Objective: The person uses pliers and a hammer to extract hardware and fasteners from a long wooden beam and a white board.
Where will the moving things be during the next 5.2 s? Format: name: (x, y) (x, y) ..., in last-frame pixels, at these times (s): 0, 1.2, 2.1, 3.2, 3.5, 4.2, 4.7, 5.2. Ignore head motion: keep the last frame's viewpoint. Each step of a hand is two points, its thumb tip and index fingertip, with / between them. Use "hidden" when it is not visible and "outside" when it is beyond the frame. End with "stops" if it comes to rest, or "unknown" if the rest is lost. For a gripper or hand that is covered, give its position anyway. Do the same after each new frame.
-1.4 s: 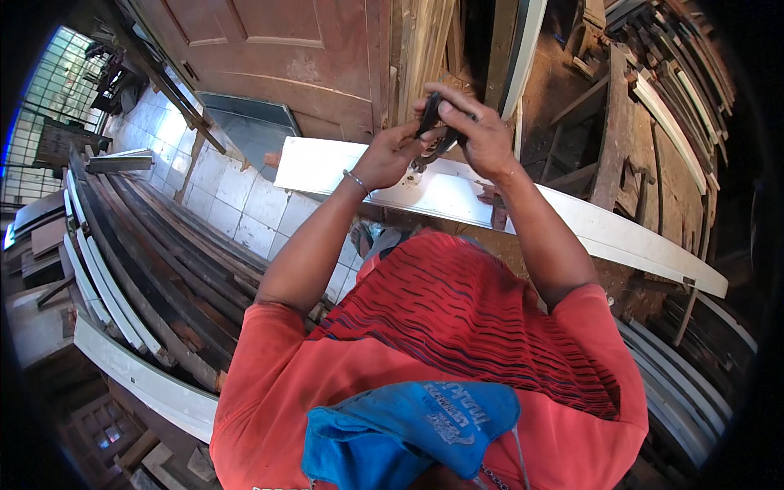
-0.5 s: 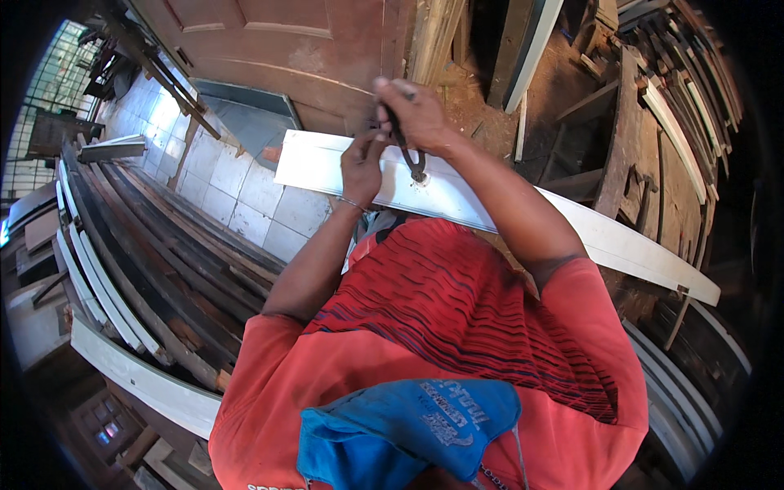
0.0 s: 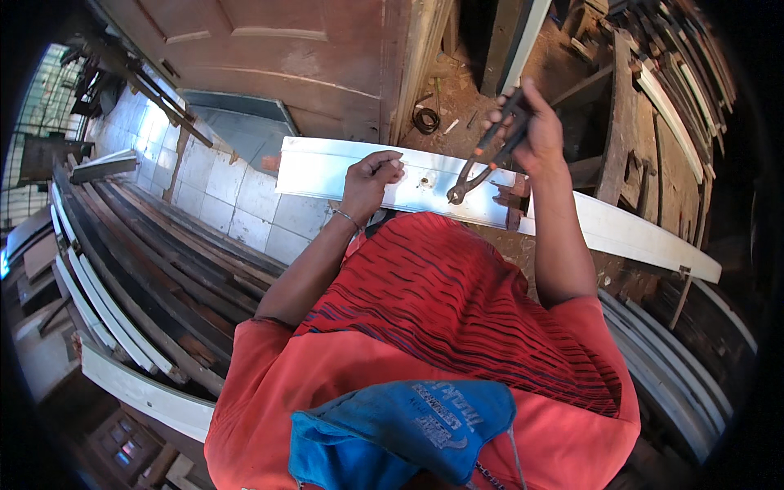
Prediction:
black metal pincers: (489, 153) (556, 200) (571, 218) (571, 218) (571, 218) (560, 213) (572, 213) (551, 214)
thin metal punch: hidden hidden hidden (640, 175) (640, 175) (640, 175) (629, 171) (647, 157)
small nail: (399, 159) (491, 224) (521, 323) (566, 336) hidden hidden hidden hidden
left hand: (395, 161)/(398, 159) (482, 226)/(490, 232) (523, 320)/(517, 318) (588, 309)/(583, 303) (618, 258)/(614, 252) (576, 193)/(571, 189) (598, 208)/(596, 196) (573, 224)/(559, 205)
right hand: (529, 80)/(510, 93) (594, 225)/(589, 225) (526, 331)/(523, 324) (564, 331)/(562, 331) (628, 280)/(625, 278) (633, 203)/(639, 194) (630, 187)/(630, 182) (637, 179)/(636, 180)

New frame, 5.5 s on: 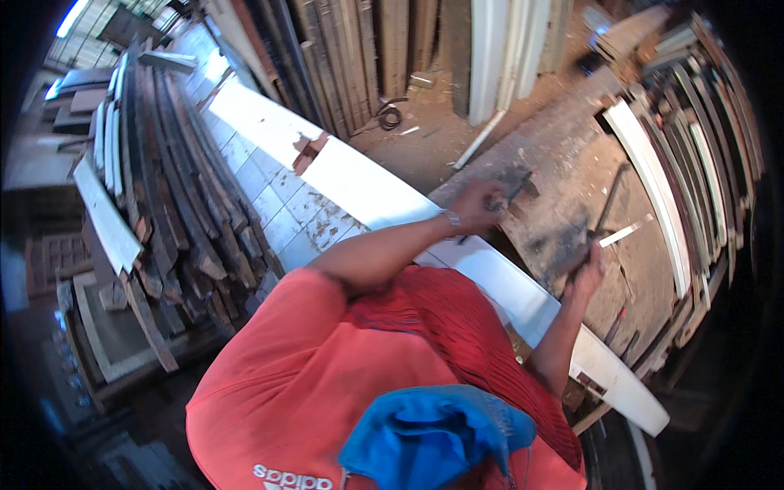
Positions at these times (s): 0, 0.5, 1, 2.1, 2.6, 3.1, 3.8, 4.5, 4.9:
black metal pincers: (505, 200) (559, 235) stops
claw hammer with wooden handle: (571, 254) (529, 300) (428, 224) (307, 149) (276, 132) (270, 107) (288, 128) (375, 167) (375, 149)
thin metal punch: (622, 233) (542, 209) hidden (258, 112) (256, 112) (256, 110) (257, 113) (275, 129) (257, 109)
left hand: (501, 217)/(502, 189) (514, 259)/(538, 255) (364, 182)/(375, 167) (278, 119)/(280, 112) (273, 115)/(276, 109) (270, 115)/(274, 109) (273, 117)/(277, 112) (314, 144)/(311, 138) (259, 110)/(266, 105)
right hand: (596, 243)/(591, 239) (533, 264)/(532, 263) (411, 224)/(429, 199) (282, 163)/(297, 149) (255, 138)/(266, 150) (240, 117)/(255, 136) (268, 133)/(269, 158) (364, 152)/(353, 171) (361, 141)/(356, 159)

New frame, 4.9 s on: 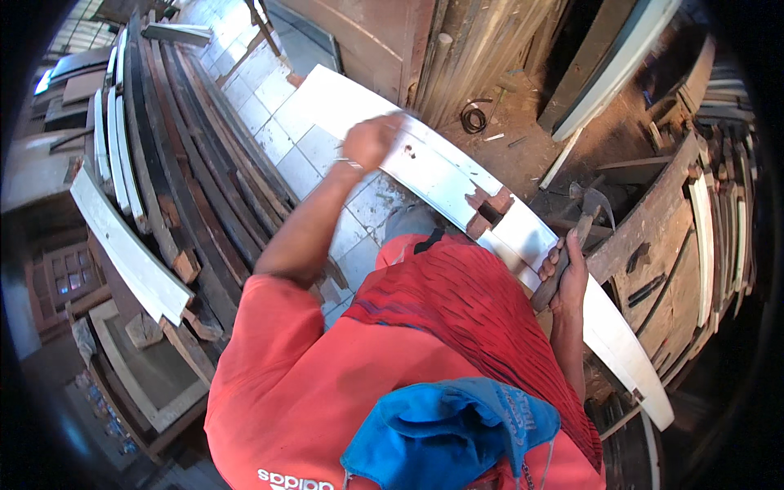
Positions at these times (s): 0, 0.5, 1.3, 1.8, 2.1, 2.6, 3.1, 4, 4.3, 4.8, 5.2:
claw hammer with wooden handle: (577, 235) (528, 213) (485, 182) (462, 181) (481, 126) (422, 141) (424, 66) (546, 223) (543, 235) (545, 238) (550, 238)
thin metal punch: (394, 126) (400, 126) (398, 130) (399, 132) (409, 133) (412, 136) (412, 133) (410, 147) (410, 152) (397, 148) (431, 127)
left hand: (396, 128)/(400, 118) (409, 149)/(398, 131) (402, 126)/(404, 128) (405, 139)/(406, 138) (410, 139)/(414, 137) (413, 145)/(415, 138) (410, 139)/(413, 137) (421, 139)/(425, 129) (396, 143)/(399, 142) (376, 146)/(382, 141) (403, 150)/(405, 148)
right hand: (577, 232)/(563, 246) (517, 211)/(508, 230) (450, 194)/(457, 196) (433, 204)/(450, 204) (409, 169)/(437, 154) (418, 176)/(447, 170) (401, 119)/(424, 142) (520, 228)/(540, 228) (524, 242)/(548, 239) stops

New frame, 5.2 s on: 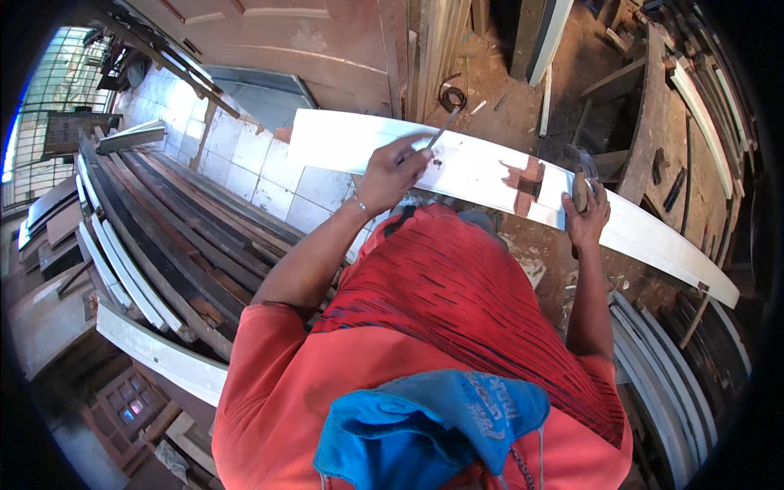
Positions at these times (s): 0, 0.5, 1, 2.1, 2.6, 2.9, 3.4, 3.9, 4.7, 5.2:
claw hammer with wooden handle: (579, 187) (573, 189) (535, 192) (578, 166) (519, 179) (515, 182) (556, 158) (593, 204) (581, 189) (552, 172)
thin metal punch: (440, 132) (423, 133) (446, 131) (459, 147) (453, 144) (455, 146) (455, 144) (464, 150) (390, 124) (410, 146)
left hand: (424, 165)/(423, 162) (430, 142)/(429, 130) (452, 138)/(450, 124) (455, 158)/(456, 149) (450, 160)/(451, 152) (453, 156)/(456, 149) (450, 158)/(453, 149) (486, 146)/(477, 153) (381, 104)/(385, 102) (414, 143)/(410, 144)
right hand: (563, 199)/(582, 186) (551, 200)/(570, 182) (512, 220)/(524, 188) (530, 212)/(527, 186) (506, 217)/(510, 223) (515, 209)/(516, 206) (533, 204)/(533, 204) (573, 210)/(571, 216) (566, 197)/(565, 207) (534, 195)/(534, 201)

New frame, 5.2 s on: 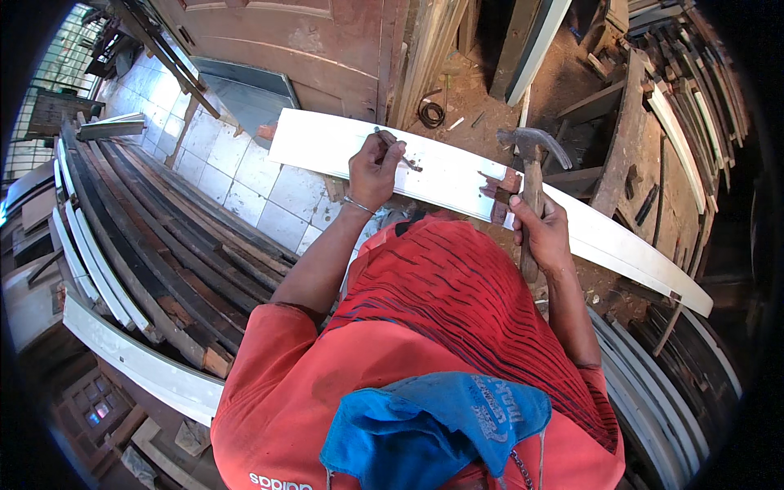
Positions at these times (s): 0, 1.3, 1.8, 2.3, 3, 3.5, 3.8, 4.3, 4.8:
claw hammer with wooden handle: (533, 178) (528, 126) (483, 154) (556, 190) (551, 197) (559, 201) (560, 194) (608, 189) (645, 180)
thin metal punch: (394, 148) (422, 143) (417, 146) (399, 156) (380, 167) (385, 193) (423, 159) (506, 167) (579, 185)
left hand: (399, 146)/(394, 146) (426, 156)/(422, 151) (421, 153)/(414, 151) (409, 162)/(401, 159) (365, 169)/(356, 163) (382, 195)/(372, 197) (405, 176)/(413, 174) (509, 182)/(509, 170) (580, 194)/(578, 186)
right hand: (515, 198)/(514, 206) (489, 165)/(495, 155) (477, 194)/(490, 209) (542, 201)/(560, 188) (535, 210)/(553, 198) (542, 212)/(559, 198) (539, 208)/(558, 191) (593, 200)/(601, 195) (639, 188)/(643, 188)

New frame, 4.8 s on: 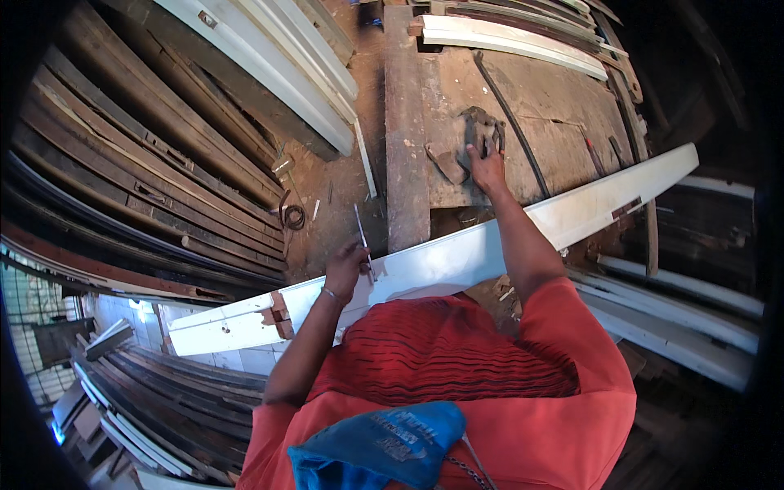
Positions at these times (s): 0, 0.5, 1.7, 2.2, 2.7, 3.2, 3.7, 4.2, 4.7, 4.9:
black metal pincers: (497, 138) (498, 153) (253, 293) (213, 311) (205, 307) (203, 308) (193, 314) (207, 306) (199, 311) (197, 314)
thin metal punch: (363, 239) (439, 162) hidden hidden hidden hidden hidden hidden hidden hidden
left hand: (365, 249)/(366, 238) (444, 168)/(443, 159) (236, 325)/(222, 323) (212, 318)/(211, 304) (216, 317)/(214, 306) (218, 315)/(216, 305) (218, 315)/(215, 303) (216, 316)/(214, 305) (216, 320)/(210, 310) (215, 323)/(208, 311)
right hand: (473, 152)/(484, 143) (491, 172)/(500, 153) (253, 280)/(255, 266) (192, 265)/(193, 275) (181, 258)/(182, 279) (172, 265)/(177, 291) (155, 293)/(172, 307) (182, 258)/(183, 274) (166, 272)/(172, 293) (165, 277)/(173, 299)

